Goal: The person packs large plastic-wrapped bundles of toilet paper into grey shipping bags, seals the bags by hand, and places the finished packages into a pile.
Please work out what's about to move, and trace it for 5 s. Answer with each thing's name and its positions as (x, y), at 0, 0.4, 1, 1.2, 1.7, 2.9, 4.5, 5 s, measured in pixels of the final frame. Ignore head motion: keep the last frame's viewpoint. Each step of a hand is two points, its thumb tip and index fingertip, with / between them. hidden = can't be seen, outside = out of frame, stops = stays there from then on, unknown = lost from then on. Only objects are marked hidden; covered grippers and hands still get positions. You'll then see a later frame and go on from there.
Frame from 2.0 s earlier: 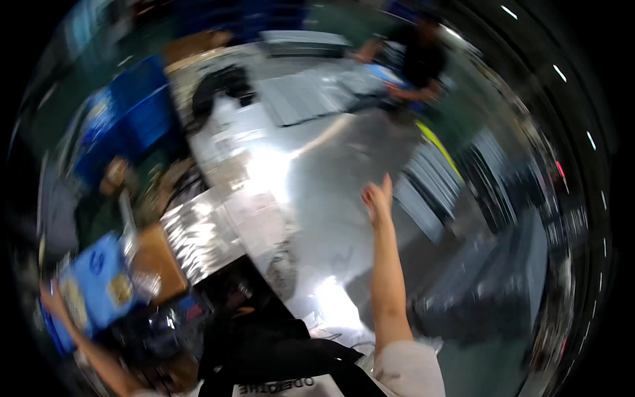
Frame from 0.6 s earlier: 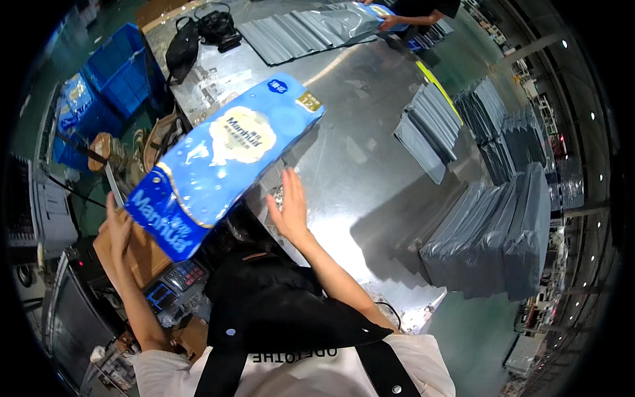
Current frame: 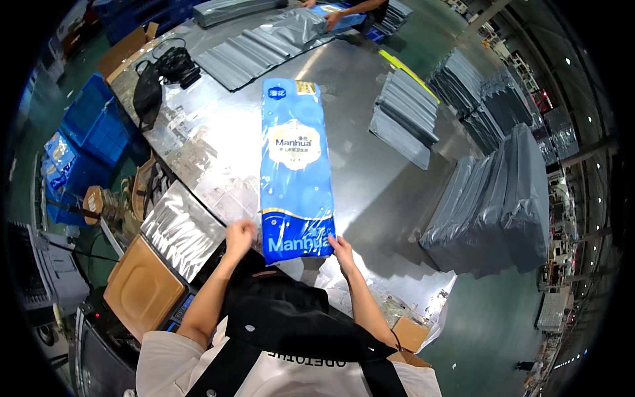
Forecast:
blue toilet paper pack: (296, 169) (311, 163) (386, 210) (405, 189) (401, 179) (327, 262) hidden hidden
grey shipping bag: hidden hidden hidden hidden (400, 132) (365, 180) (360, 192) (350, 209)
left hand: (251, 226)/(252, 223) (287, 181)/(296, 182) (336, 198)/(335, 195) (377, 143)/(380, 137) (400, 123)/(399, 122) (312, 225)/(313, 221) (274, 254)/(277, 257) (265, 254)/(269, 255)
right hand: (330, 235)/(326, 237) (337, 220)/(345, 210) (388, 245)/(401, 246) (420, 172)/(434, 172) (418, 133)/(419, 140) (366, 261)/(366, 262) (281, 255)/(283, 253) (363, 364)/(361, 359)

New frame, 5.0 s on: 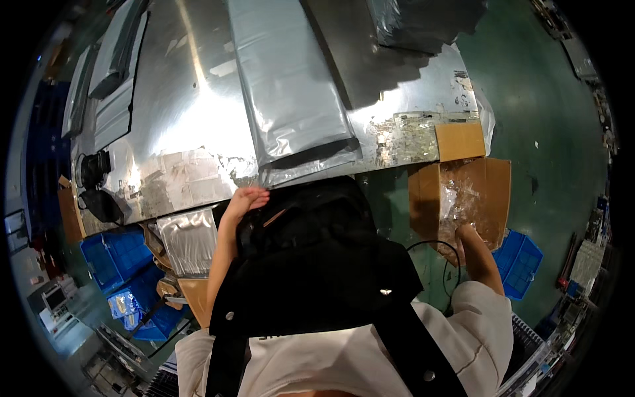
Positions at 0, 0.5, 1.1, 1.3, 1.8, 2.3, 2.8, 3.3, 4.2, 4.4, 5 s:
grey shipping bag: (290, 84) (278, 88) (266, 73) (270, 77) (272, 60) (272, 57) (272, 57) (317, 20) outside stops
left hand: (256, 191)/(260, 189) (245, 174)/(253, 168) (245, 110)/(244, 110) (238, 98)/(250, 99) (284, 112)/(268, 93) (376, 105)/(394, 97) (256, 105)/(232, 101) (331, 57)/(303, 58) (236, 6)/(219, 16) (239, 10)/(226, 18) (157, 184)/(149, 187)
right hand: (438, 201)/(433, 198) (355, 137)/(353, 136) (323, 86)/(326, 82) (327, 80)/(330, 79) (343, 82)/(340, 82) (346, 68)/(335, 70) (344, 64)/(341, 68) (388, 36)/(378, 28) outside outside (362, 81)/(370, 83)

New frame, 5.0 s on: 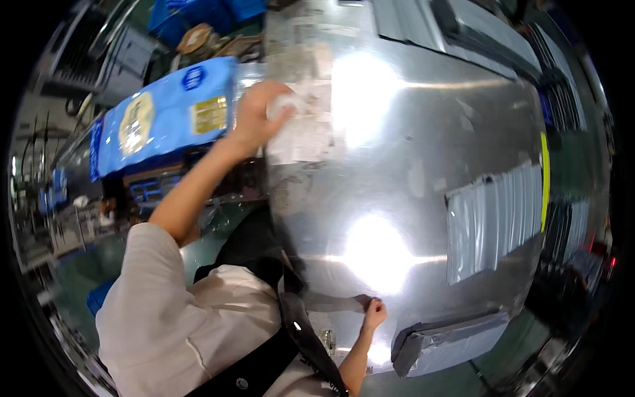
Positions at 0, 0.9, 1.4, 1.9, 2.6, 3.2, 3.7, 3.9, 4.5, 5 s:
blue toilet paper pack: (161, 117) (231, 118) (336, 123) (353, 183) (379, 271) (434, 269) (437, 262) (437, 262) hidden hidden
grey shipping bag: hidden hidden hidden hidden hidden (483, 211) (496, 214) (493, 220) (379, 240) (412, 243)
left hand: (279, 113)/(278, 98) (129, 132)/(132, 128) (239, 114)/(243, 110) (300, 165)/(305, 163) (335, 235)/(336, 233) (455, 203)/(458, 203) (470, 200)/(472, 203) (451, 196)/(451, 195) (263, 242)/(275, 240) (301, 226)/(291, 220)
right hand: (374, 299)/(372, 305) (326, 253)/(334, 254) (312, 287)/(314, 284) (349, 251)/(344, 250) (349, 308)/(350, 304) (481, 240)/(477, 245) (481, 254)/(494, 260) (462, 265)/(462, 263) (302, 300)/(306, 297) (320, 289)/(317, 294)

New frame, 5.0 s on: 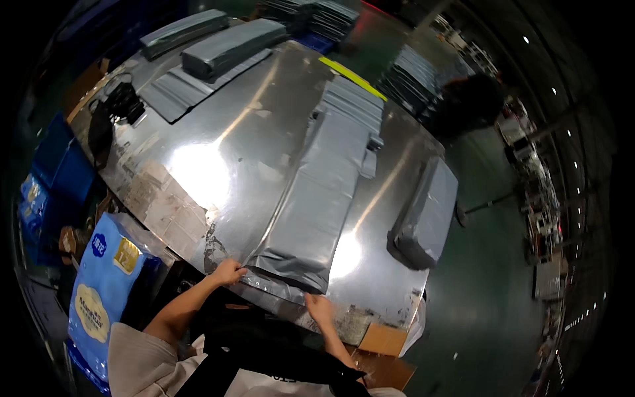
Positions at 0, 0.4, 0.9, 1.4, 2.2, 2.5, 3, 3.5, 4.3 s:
blue toilet paper pack: (104, 298) (104, 298) (104, 298) (104, 298) (104, 298) (104, 298) (104, 298) (104, 298) (128, 300)
grey shipping bag: (316, 203) (313, 197) (312, 206) (297, 240) (298, 224) (306, 222) (404, 241) (438, 214) (443, 206)
left hand: (247, 270)/(239, 274) (241, 275)/(238, 281) (235, 278)/(237, 281) (215, 271)/(217, 268) (255, 231)/(258, 224) (278, 207)/(275, 211) (405, 214)/(394, 217) (417, 221)/(403, 211) (78, 364)/(87, 373)
right hand: (305, 292)/(310, 299) (264, 269)/(270, 267) (238, 276)/(239, 274) (345, 381)/(346, 377) (328, 257)/(328, 257) (340, 239)/(334, 240) (436, 265)/(431, 251) (455, 253)/(448, 250) (288, 251)/(287, 252)

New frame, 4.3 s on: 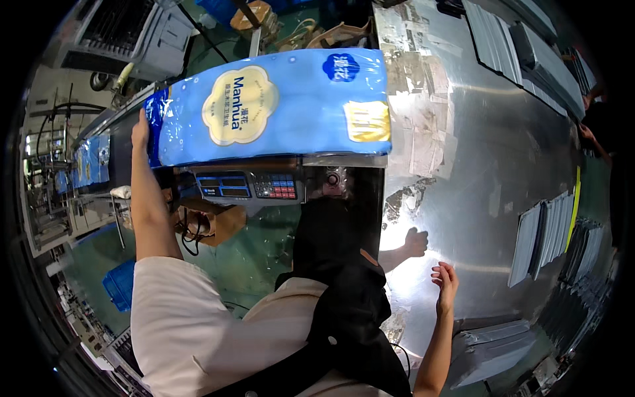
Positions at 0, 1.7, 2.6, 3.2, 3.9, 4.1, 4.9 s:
blue toilet paper pack: (268, 109) (453, 252) (432, 248) (432, 248) hidden hidden hidden
grey shipping bag: hidden hidden (543, 243) (532, 240) (493, 266) (479, 260) (448, 263)
left hand: (145, 110)/(146, 122) (455, 244)/(453, 238) (545, 238)/(545, 234) (510, 220)/(508, 217) (423, 277)/(412, 266) (406, 231)/(392, 224) (399, 221)/(394, 224)
right hand: (443, 269)/(439, 265) (431, 320)/(432, 309) (540, 253)/(546, 257) (501, 283)/(499, 282) (422, 286)/(416, 284) (403, 304)/(397, 306) (406, 230)/(409, 229)

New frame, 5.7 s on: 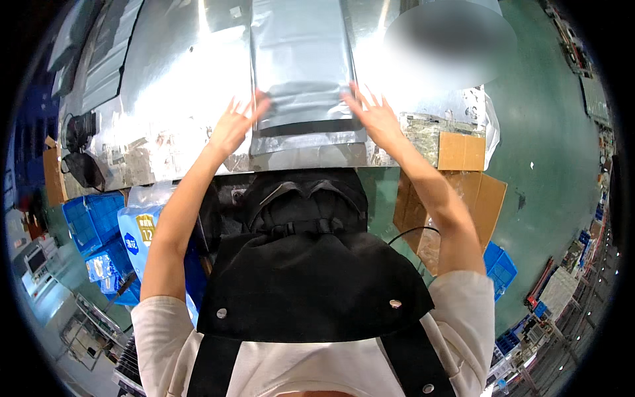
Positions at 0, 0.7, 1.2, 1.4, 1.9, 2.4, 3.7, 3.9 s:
blue toilet paper pack: (142, 240) (142, 240) (142, 240) (142, 240) (142, 240) (190, 257) (251, 84) (245, 90)
grey shipping bag: (303, 69) (293, 36) outside outside outside stops
left hand: (244, 123)/(256, 105) (255, 71)/(256, 65) outside outside outside (203, 346)/(211, 353) (252, 192)/(258, 182) (238, 151)/(235, 146)
right hand: (372, 118)/(359, 104) (340, 61)/(340, 58) (461, 7)/outside (532, 26)/(521, 11) (507, 63)/(501, 60) (337, 72)/(333, 78) (323, 80)/(322, 91) (311, 85)/(311, 87)

